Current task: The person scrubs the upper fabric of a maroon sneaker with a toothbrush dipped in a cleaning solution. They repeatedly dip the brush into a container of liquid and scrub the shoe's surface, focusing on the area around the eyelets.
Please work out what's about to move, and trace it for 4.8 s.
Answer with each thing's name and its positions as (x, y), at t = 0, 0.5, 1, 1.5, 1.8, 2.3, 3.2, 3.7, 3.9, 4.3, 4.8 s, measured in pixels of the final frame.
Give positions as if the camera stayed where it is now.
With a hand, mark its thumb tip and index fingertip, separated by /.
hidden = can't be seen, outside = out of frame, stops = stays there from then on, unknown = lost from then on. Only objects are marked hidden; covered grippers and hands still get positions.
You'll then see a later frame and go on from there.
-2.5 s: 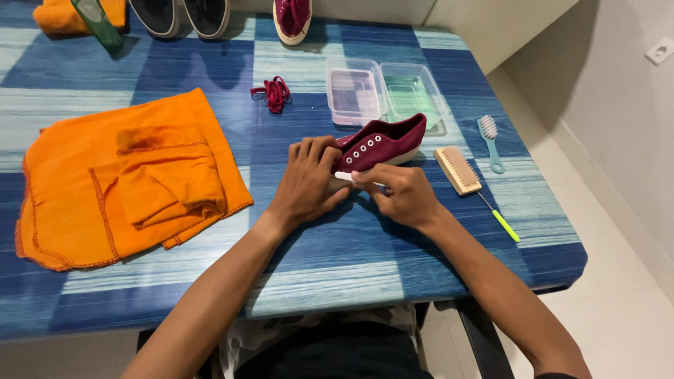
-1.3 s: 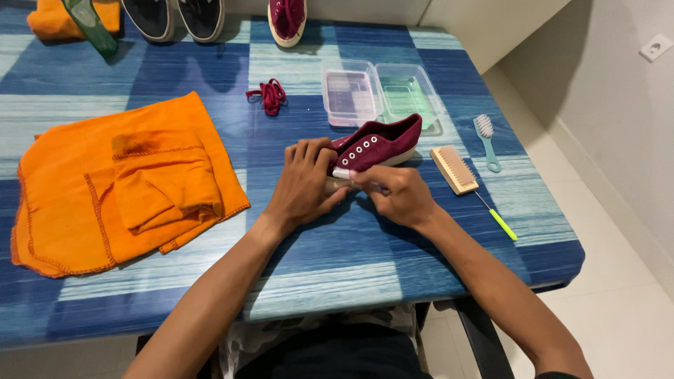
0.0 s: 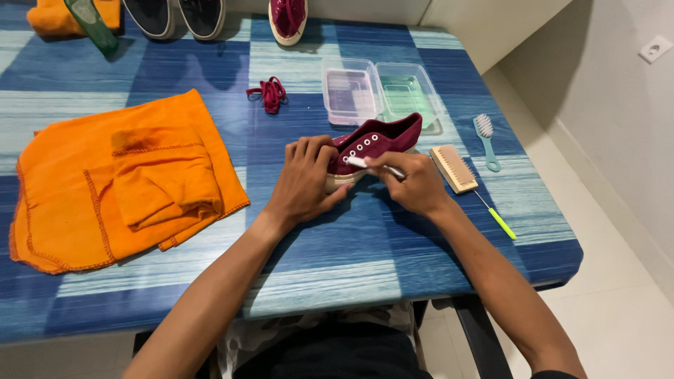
white toothbrush: (376, 166) (372, 177) (388, 168) (386, 168) (395, 163) (381, 170) (392, 160) (401, 152) (383, 169) stops
right hand: (370, 170)/(367, 168) (366, 179)/(365, 179) (382, 177)/(377, 170) (384, 171)/(378, 168) (388, 165)/(385, 164) (379, 170)/(376, 169) (391, 167)/(384, 163) (397, 158)/(389, 154) (382, 169)/(377, 165) stops

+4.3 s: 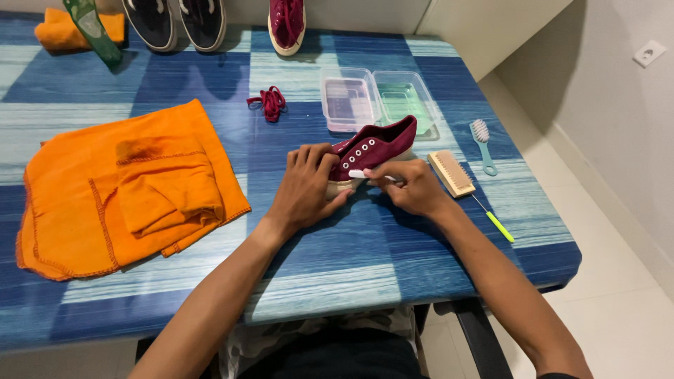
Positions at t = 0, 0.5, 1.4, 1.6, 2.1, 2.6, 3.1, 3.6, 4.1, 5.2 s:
white toothbrush: (377, 177) (380, 173) (388, 163) (389, 163) (379, 176) (407, 147) (414, 100) (371, 106) (365, 117) (367, 114)
right hand: (376, 178)/(372, 174) (377, 176)/(372, 174) (386, 171)/(379, 167) (395, 166)/(385, 163) (379, 176)/(373, 171) (399, 151)/(398, 143) (419, 110)/(408, 109) (378, 117)/(377, 107) (374, 115)/(372, 113) (378, 112)/(377, 116)

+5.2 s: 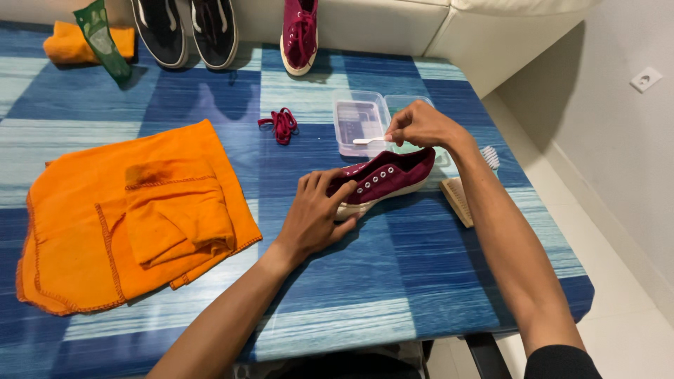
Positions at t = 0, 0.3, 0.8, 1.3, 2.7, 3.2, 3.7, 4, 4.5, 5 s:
white toothbrush: (381, 139) (387, 139) (398, 134) (407, 186) (417, 183) (410, 188) (403, 187) (397, 191) (404, 192) (404, 192)
right hand: (392, 138)/(391, 142) (398, 141)/(396, 145) (409, 145)/(410, 144) (409, 188)/(420, 186) (417, 182)/(431, 183) (404, 188)/(423, 188) (406, 186)/(419, 184) (393, 197)/(417, 195) (399, 195)/(419, 196) (401, 194)/(421, 195)

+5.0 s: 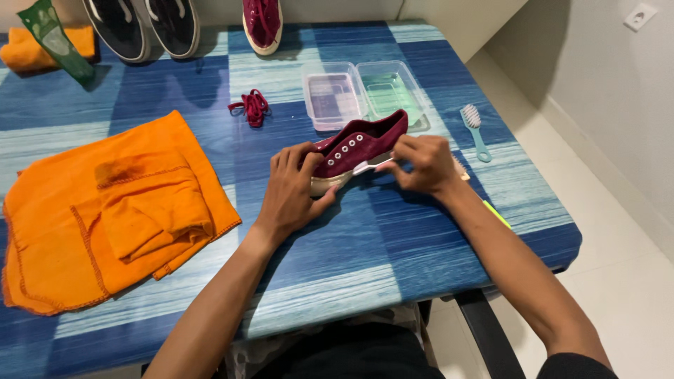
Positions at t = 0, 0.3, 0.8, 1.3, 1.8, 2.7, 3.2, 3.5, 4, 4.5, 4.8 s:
white toothbrush: (381, 161) (379, 161) (358, 170) (358, 168) (384, 158) (384, 157) (375, 160) (385, 154) (383, 150) (399, 141) (392, 142)
left hand: (336, 186)/(322, 162) (337, 188)/(317, 163) (336, 183)/(315, 160) (332, 184)/(315, 161) (335, 185)/(330, 142) (335, 182)/(332, 141) (336, 183)/(327, 142) (336, 183)/(323, 148) stops
right hand: (377, 164)/(399, 162) (372, 164)/(395, 163) (359, 171)/(382, 171) (359, 168)/(382, 169) (377, 158)/(401, 161) (382, 154)/(405, 160) (373, 159)/(397, 164) (383, 152)/(409, 158) (380, 153)/(404, 157) (390, 142)/(415, 148) (385, 145)/(410, 151)

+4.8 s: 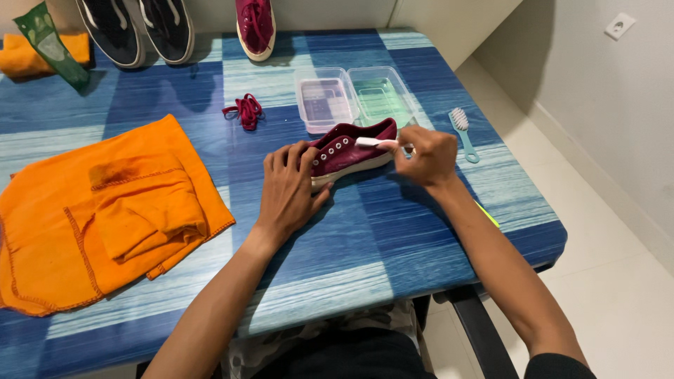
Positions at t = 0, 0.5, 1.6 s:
white toothbrush: (383, 144) (370, 157) (378, 149)

